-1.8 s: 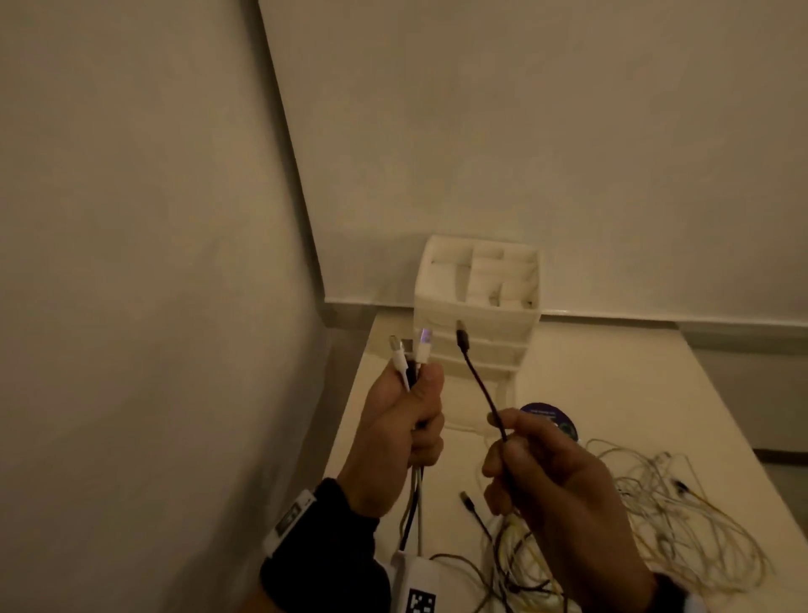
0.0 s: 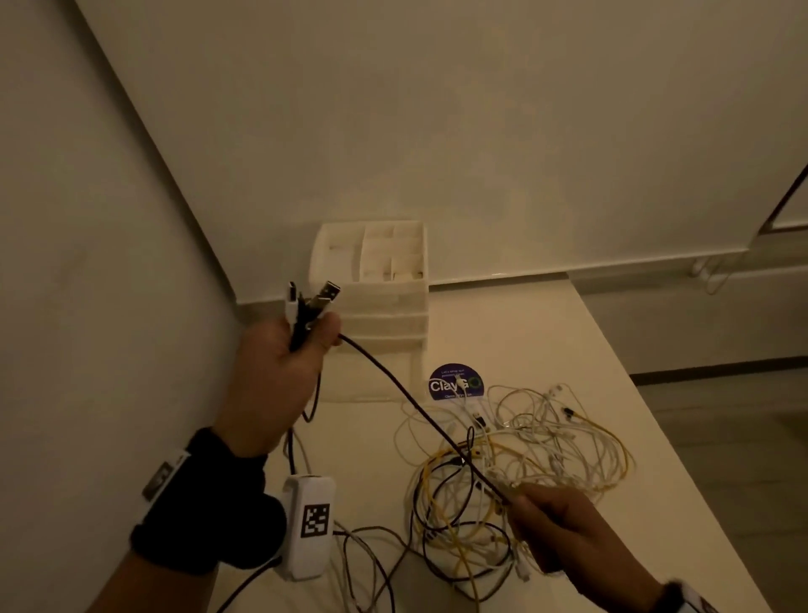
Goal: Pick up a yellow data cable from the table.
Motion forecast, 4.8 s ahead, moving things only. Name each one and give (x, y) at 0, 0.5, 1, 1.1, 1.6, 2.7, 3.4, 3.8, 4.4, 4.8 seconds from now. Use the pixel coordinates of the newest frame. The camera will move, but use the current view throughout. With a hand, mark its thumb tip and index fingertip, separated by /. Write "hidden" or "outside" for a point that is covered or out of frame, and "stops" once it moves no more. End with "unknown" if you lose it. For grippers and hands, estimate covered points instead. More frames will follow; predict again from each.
bunch of data cables: (306, 322) hidden hidden hidden (124, 463) (177, 444) (269, 362) (362, 329) (397, 312) (208, 258)
black data cable: (414, 404) hidden hidden hidden (184, 610) (202, 602) hidden hidden hidden hidden
dark braided data cable: (410, 543) (410, 543) (410, 543) (410, 543) (380, 533) (410, 545) (490, 409) (442, 358) (430, 431) (378, 423)

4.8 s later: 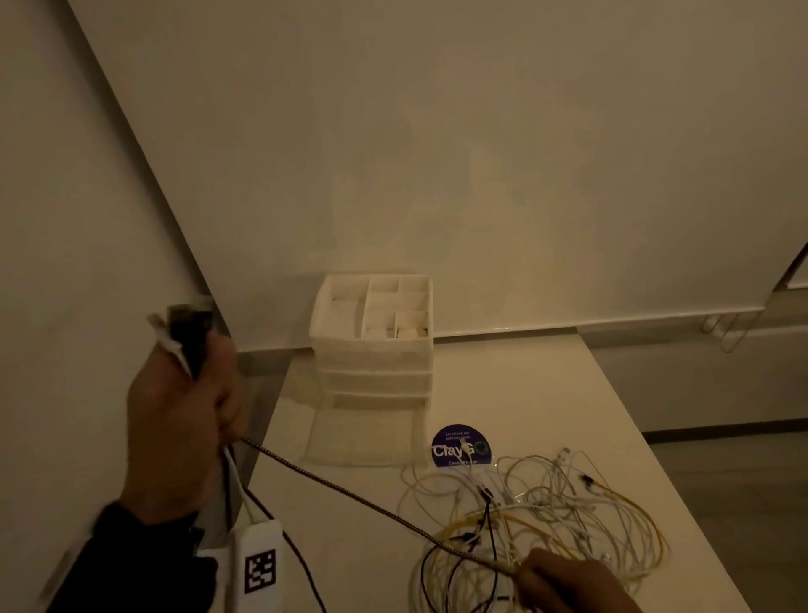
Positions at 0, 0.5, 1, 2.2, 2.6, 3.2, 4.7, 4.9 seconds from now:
bunch of data cables: (189, 339) (450, 450) (277, 350) hidden hidden hidden (394, 409) (388, 377)
dark braided data cable: (372, 506) (460, 547) (401, 407) hidden hidden hidden hidden hidden
left hand: (230, 340)/(219, 377) (474, 461)/(480, 468) (309, 336)/(306, 353) unknown
right hand: (513, 572)/(531, 607) (490, 459)/(483, 509) (538, 524)/(563, 572) unknown

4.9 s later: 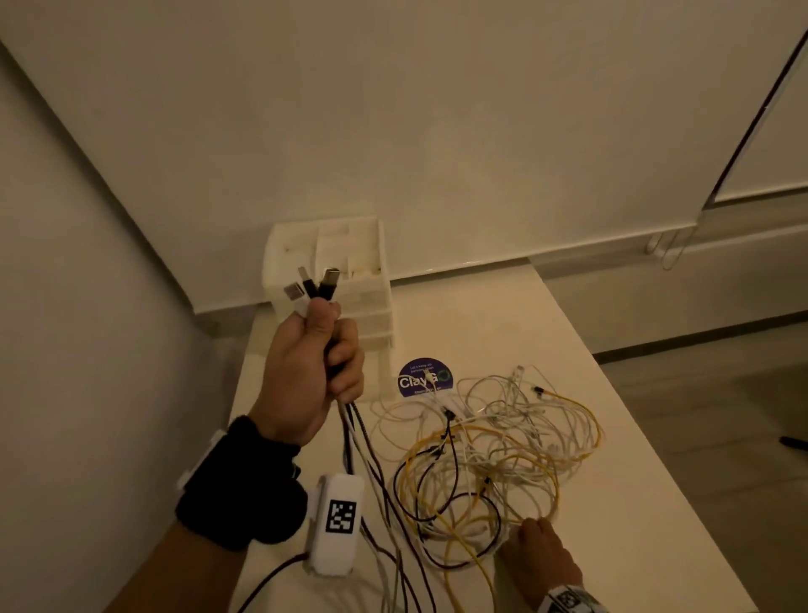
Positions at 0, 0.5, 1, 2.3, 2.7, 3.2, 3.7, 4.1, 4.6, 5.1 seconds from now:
bunch of data cables: (317, 294) (306, 294) (332, 294) (213, 253) (392, 314) (249, 256) (382, 342) (362, 312) (181, 325) (419, 377)
white data cable: (511, 528) (518, 514) (401, 305) (352, 378) (422, 323) (383, 315) (429, 356) (429, 335) (340, 329) (456, 388)
left hand: (322, 294)/(329, 337) (312, 291)/(320, 335) (360, 299)/(347, 326) (230, 238)/(250, 296) (430, 324)/(428, 330) (296, 260)/(299, 285) (408, 353)/(420, 339) (396, 314)/(398, 310) (226, 308)/(244, 331) (452, 392)/(458, 364)
right hand: (498, 530)/(509, 536) (520, 529)/(530, 522) (417, 312)/(391, 289) (446, 407)/(457, 428) (423, 325)/(423, 350) (458, 358)/(462, 391) (445, 351)/(457, 374) (445, 375)/(446, 397) (487, 382)/(504, 404) (451, 397)/(447, 399)

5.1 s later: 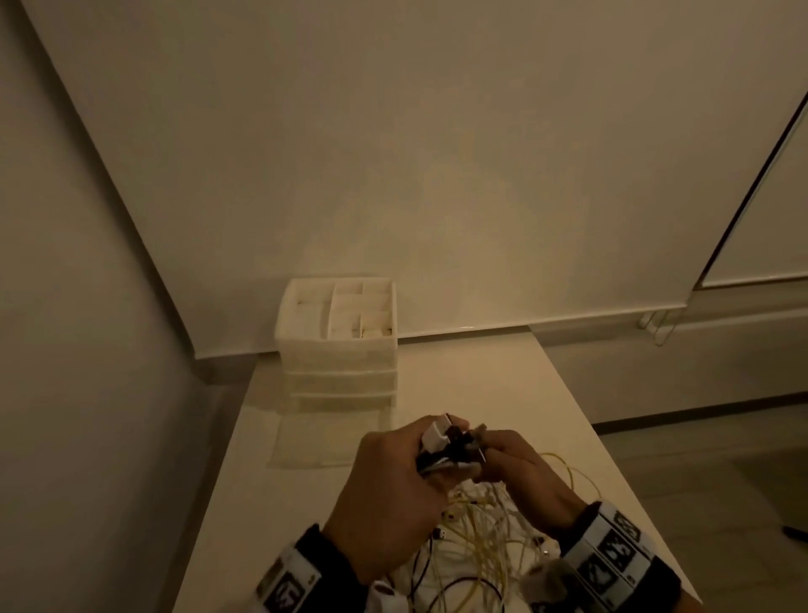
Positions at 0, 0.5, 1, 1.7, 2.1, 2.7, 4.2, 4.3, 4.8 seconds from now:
bunch of data cables: (447, 449) (398, 422) (354, 427) (332, 431) (215, 437) (259, 448) (315, 431) (320, 428) (336, 409)
white data cable: (480, 461) (447, 437) (418, 441) (387, 443) (279, 548) hidden hidden hidden hidden
white data cable with slim plug: hidden hidden hidden hidden hidden hidden outside outside (457, 490)
left hand: (478, 467)/(487, 439) (431, 425)/(430, 424) (385, 429)/(387, 431) (366, 434)/(364, 447) (243, 441)/(222, 482) (285, 453)/(270, 514) (334, 428)/(326, 480) (336, 428)/(328, 478) (354, 404)/(349, 459)
right hand: (472, 470)/(463, 471) (463, 452)/(456, 471) (454, 462)/(447, 454) (411, 462)/(392, 458) unknown

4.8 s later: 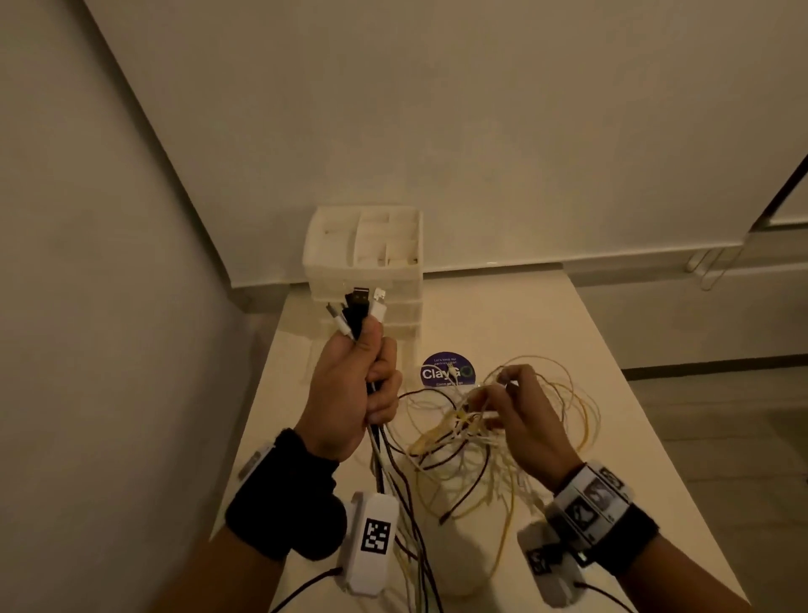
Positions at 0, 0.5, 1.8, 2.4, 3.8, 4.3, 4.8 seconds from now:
bunch of data cables: (357, 319) (382, 302) (430, 333) (416, 321) (377, 291) (259, 307) (284, 335)
white data cable with slim plug: (473, 407) (441, 302) (464, 372) (463, 358) (457, 327) (311, 436) hidden
tangled pile of cables: (486, 449) (466, 475) stops
left hand: (375, 315)/(370, 365) (420, 314)/(402, 341) (459, 353)/(457, 345) (445, 326)/(446, 319) (399, 293)/(400, 287) (280, 321)/(271, 349) (301, 337)/(295, 389)
right hand: (493, 386)/(492, 388) (449, 310)/(445, 274) (464, 381)/(461, 402) (469, 384)/(460, 398) (476, 390)/(468, 404) unknown

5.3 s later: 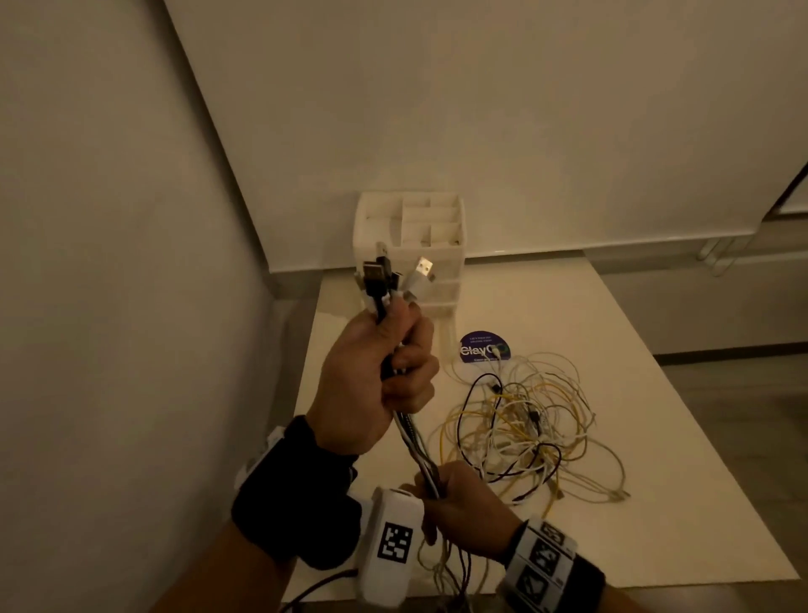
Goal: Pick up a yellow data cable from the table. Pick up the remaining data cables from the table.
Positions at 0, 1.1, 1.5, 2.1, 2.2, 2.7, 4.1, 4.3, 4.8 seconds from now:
bunch of data cables: (385, 293) (477, 251) (502, 249) (527, 260) (522, 258) (476, 263) (433, 205) (393, 211) (513, 295)
yellow data cable: (553, 490) (553, 490) (553, 490) (565, 308) (529, 284) (492, 305) (488, 287) (467, 287) (532, 317)
left hand: (413, 296)/(401, 342) (495, 253)/(484, 291) (502, 251)/(523, 282) (555, 258)/(532, 290) (557, 256)/(533, 290) (494, 258)/(504, 293) (469, 205)/(466, 237) (422, 200)/(427, 224) (522, 307)/(538, 312)
right hand: (390, 490)/(429, 531) (605, 546)/(582, 524) (600, 480)/(596, 497) (575, 315)/(555, 326) (545, 296)/(539, 306) (506, 307)/(526, 302) (536, 352)/(540, 379) (534, 366)/(544, 394) (548, 310)/(543, 332)

